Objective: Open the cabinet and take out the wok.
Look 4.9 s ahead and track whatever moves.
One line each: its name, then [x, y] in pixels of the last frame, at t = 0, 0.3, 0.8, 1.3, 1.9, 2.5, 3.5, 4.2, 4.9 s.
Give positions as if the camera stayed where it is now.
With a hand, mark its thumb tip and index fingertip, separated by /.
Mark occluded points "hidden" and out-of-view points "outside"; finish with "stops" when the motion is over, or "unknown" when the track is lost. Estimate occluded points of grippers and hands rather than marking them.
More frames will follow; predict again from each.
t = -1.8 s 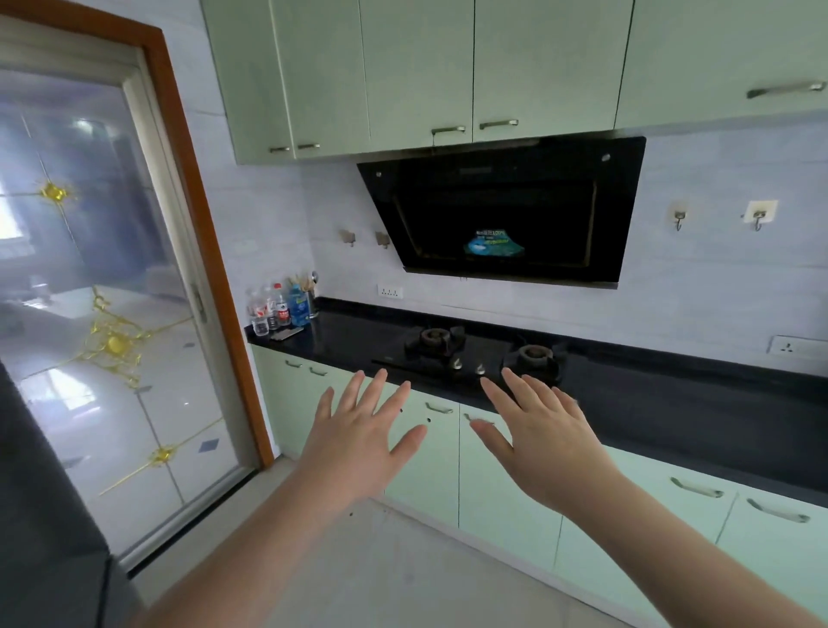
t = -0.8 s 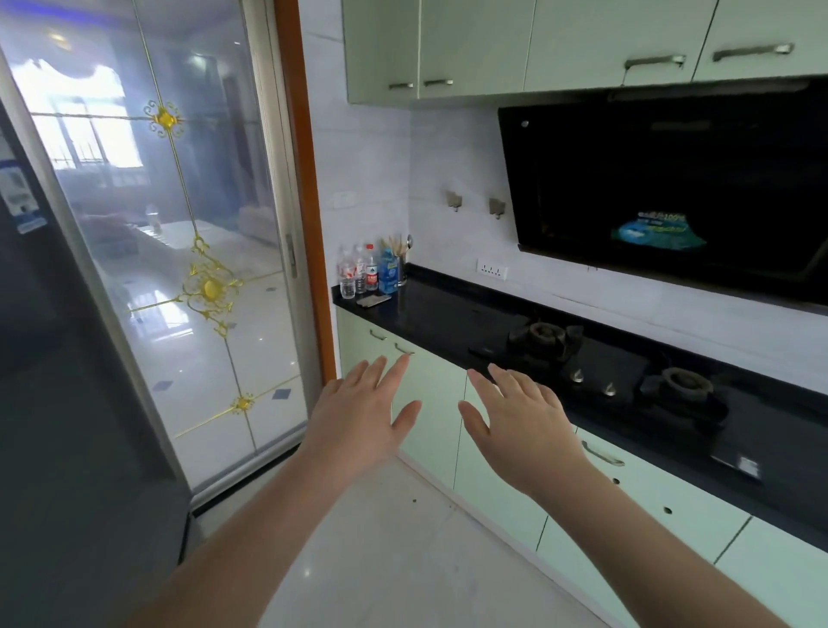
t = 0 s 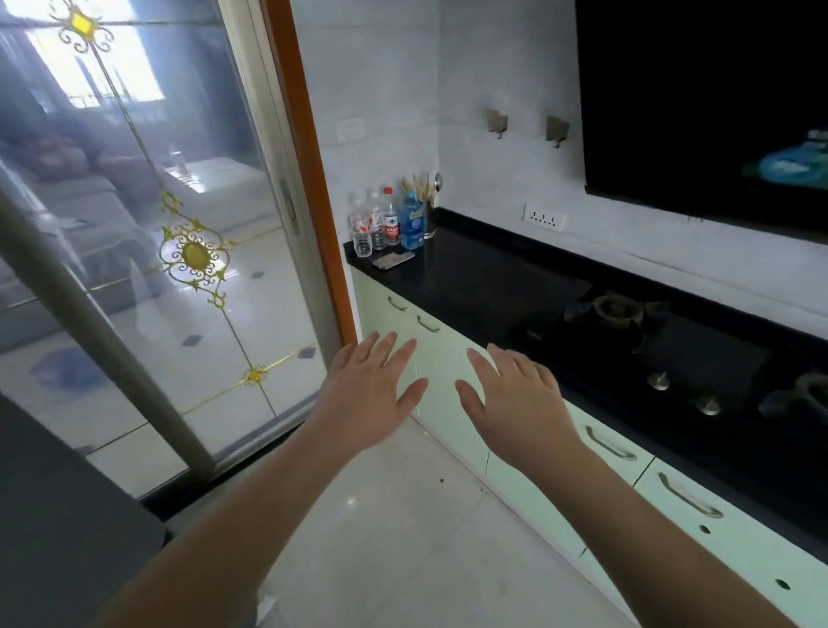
pale green cabinet door: [383, 321] [383, 321] [383, 321] [383, 321] [383, 321] [383, 321] [383, 321] [367, 324] [358, 326]
pale green cabinet door: [446, 388] [446, 388] [446, 388] [446, 388] [446, 388] [446, 388] [446, 388] [439, 362] [433, 386]
left hand: [427, 374]/[415, 331] [412, 331]/[399, 301] [342, 295]/[337, 274] [346, 279]/[346, 263] [380, 266]/[383, 259] [372, 283]/[386, 279] [397, 315]/[406, 308] [376, 314]/[370, 325] [344, 322]/[348, 322]
right hand: [461, 379]/[472, 343] [438, 337]/[446, 311] [367, 296]/[379, 280] [360, 280]/[373, 267] [386, 282]/[397, 275] [382, 289]/[402, 287] [409, 317]/[424, 323] [387, 330]/[400, 346] [372, 359]/[395, 353]

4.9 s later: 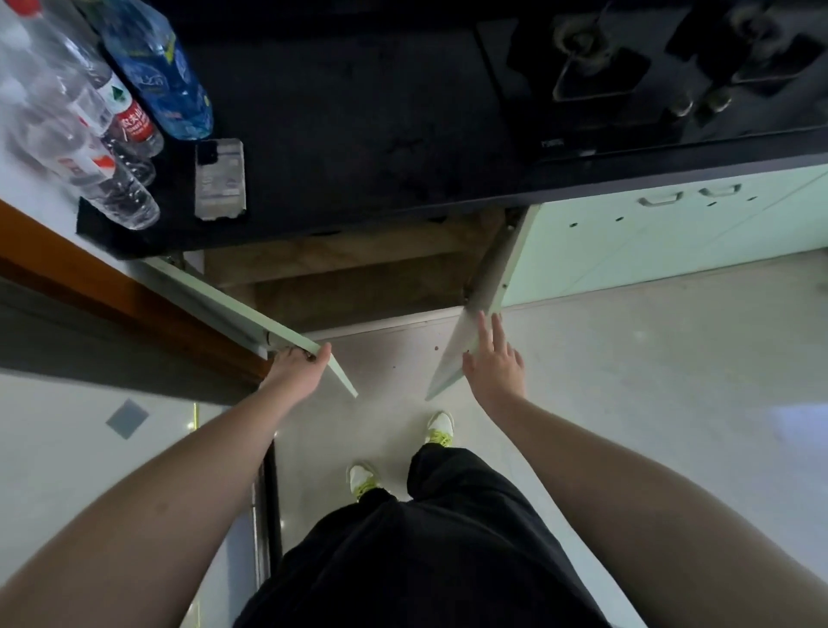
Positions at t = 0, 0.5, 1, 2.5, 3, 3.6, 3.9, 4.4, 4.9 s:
pale green cabinet door: [259, 326] [263, 325] [259, 329] [188, 372] stops
pale green cabinet door: [485, 298] [510, 310] [533, 307] [540, 312] stops
left hand: [316, 351]/[302, 342] [330, 340]/[305, 348] [328, 338]/[306, 358] [123, 493]/[126, 459] [207, 426]/[198, 391] [360, 334]/[351, 298] [385, 307]/[372, 275] [392, 283]/[380, 256] [400, 261]/[391, 239]
right hand: [467, 351]/[484, 314] [530, 384]/[541, 352] [543, 384]/[549, 356] [240, 443]/[231, 404] [305, 399]/[301, 361] [427, 336]/[429, 300] [441, 307]/[445, 276] [427, 278]/[438, 243] [422, 256]/[437, 229]

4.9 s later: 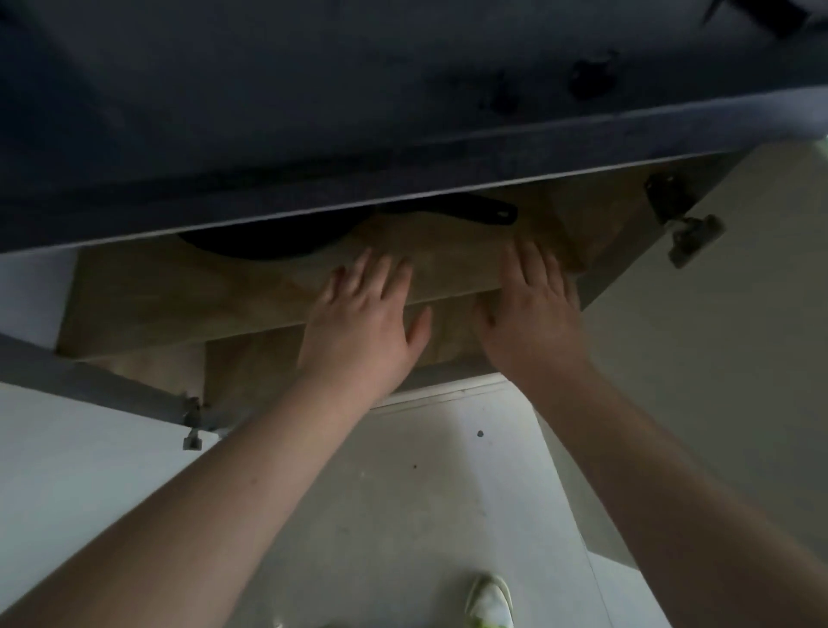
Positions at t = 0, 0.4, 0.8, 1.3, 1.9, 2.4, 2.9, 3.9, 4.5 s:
black wok with long handle: [274, 236] [274, 236] [274, 236] [279, 215] [304, 221] [320, 226] [325, 235] [351, 241] [332, 313]
left hand: [426, 304]/[403, 256] [436, 263]/[416, 223] [383, 216]/[410, 234] [385, 225]/[422, 247] [409, 277]/[420, 286] [400, 291]/[397, 307] [403, 295]/[392, 321] [411, 356]/[390, 364] [421, 495]/[386, 505]
right hand: [475, 291]/[505, 232] [462, 235]/[486, 178] [438, 210]/[463, 205] [414, 260]/[434, 262] [383, 348]/[382, 340] [382, 383]/[385, 390] [376, 384]/[387, 392] [376, 438]/[397, 441] outside

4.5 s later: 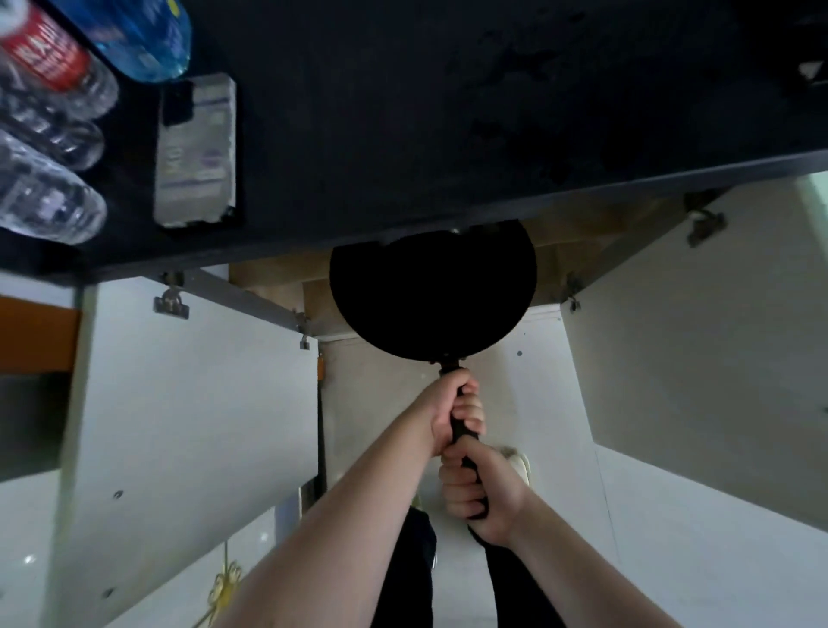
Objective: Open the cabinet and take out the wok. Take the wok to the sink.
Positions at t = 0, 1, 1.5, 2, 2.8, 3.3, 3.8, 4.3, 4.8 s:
black wok with long handle: [433, 282] outside hidden hidden hidden hidden hidden hidden hidden
left hand: [480, 391]/[461, 393] outside outside unknown
right hand: [447, 458]/[470, 465] outside unknown

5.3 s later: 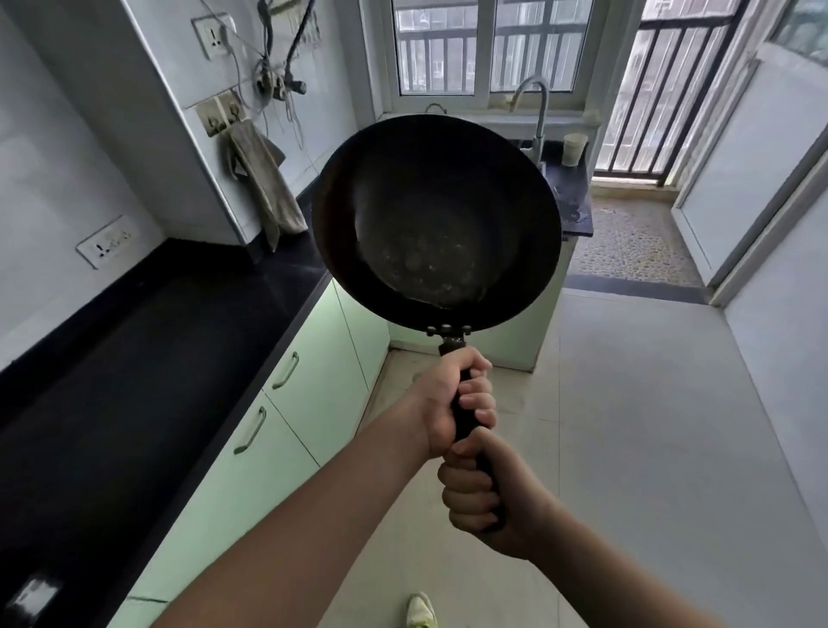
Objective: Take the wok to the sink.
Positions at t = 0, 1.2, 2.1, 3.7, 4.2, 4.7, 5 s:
black wok with long handle: [436, 223] [489, 152] [440, 137] [487, 159] [483, 153] [482, 166] [482, 168]
left hand: [492, 367]/[468, 376] [510, 210]/[500, 199] [469, 178]/[455, 168] [494, 194]/[488, 183] unknown
right hand: [453, 455]/[482, 464] [500, 208]/[514, 208] [452, 168]/[463, 170] [480, 177]/[489, 174] [471, 177]/[471, 184] [507, 174]/[507, 183] [531, 157]/[524, 161]

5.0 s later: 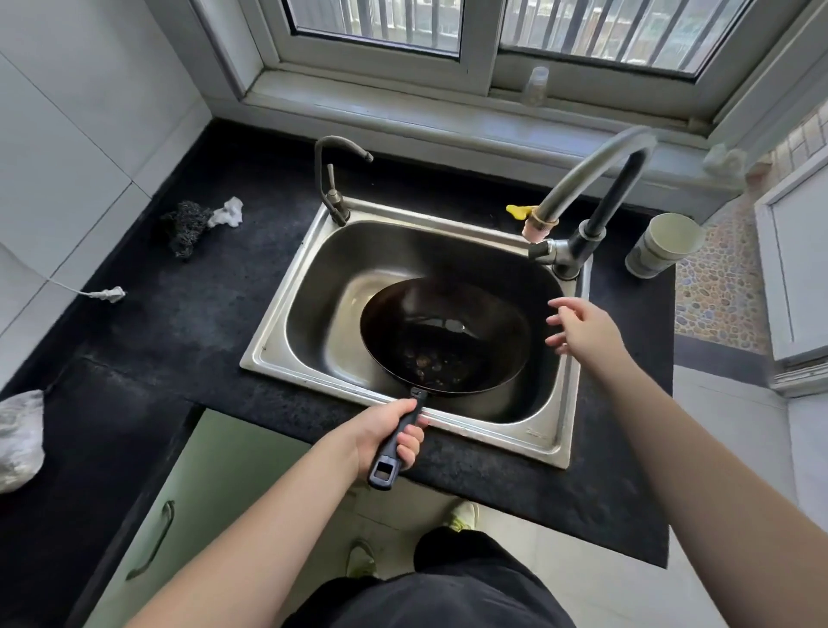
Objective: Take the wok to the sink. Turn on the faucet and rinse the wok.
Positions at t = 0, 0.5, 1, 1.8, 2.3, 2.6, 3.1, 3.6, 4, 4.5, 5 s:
black wok with long handle: [445, 335] [449, 335] [451, 335] [453, 335] [454, 336] [455, 337] [455, 337] [455, 338] [443, 341] [424, 341] [425, 339]
left hand: [419, 403]/[422, 424] [415, 404]/[414, 426] [418, 404]/[416, 427] [418, 405]/[416, 427] [418, 406]/[417, 428] [420, 405]/[417, 427] [420, 406]/[418, 427] [421, 406]/[419, 428] [421, 417]/[422, 428] [409, 409]/[403, 415] [390, 422]/[393, 412]
right hand: [566, 310]/[548, 306] [553, 238]/[542, 238] [537, 243]/[531, 242] [526, 245]/[522, 244] [530, 242]/[530, 236] [530, 240]/[530, 233] [523, 244]/[523, 234] [540, 303]/[531, 304] [445, 410]/[435, 432] [412, 383]/[391, 410] [374, 380]/[357, 407]

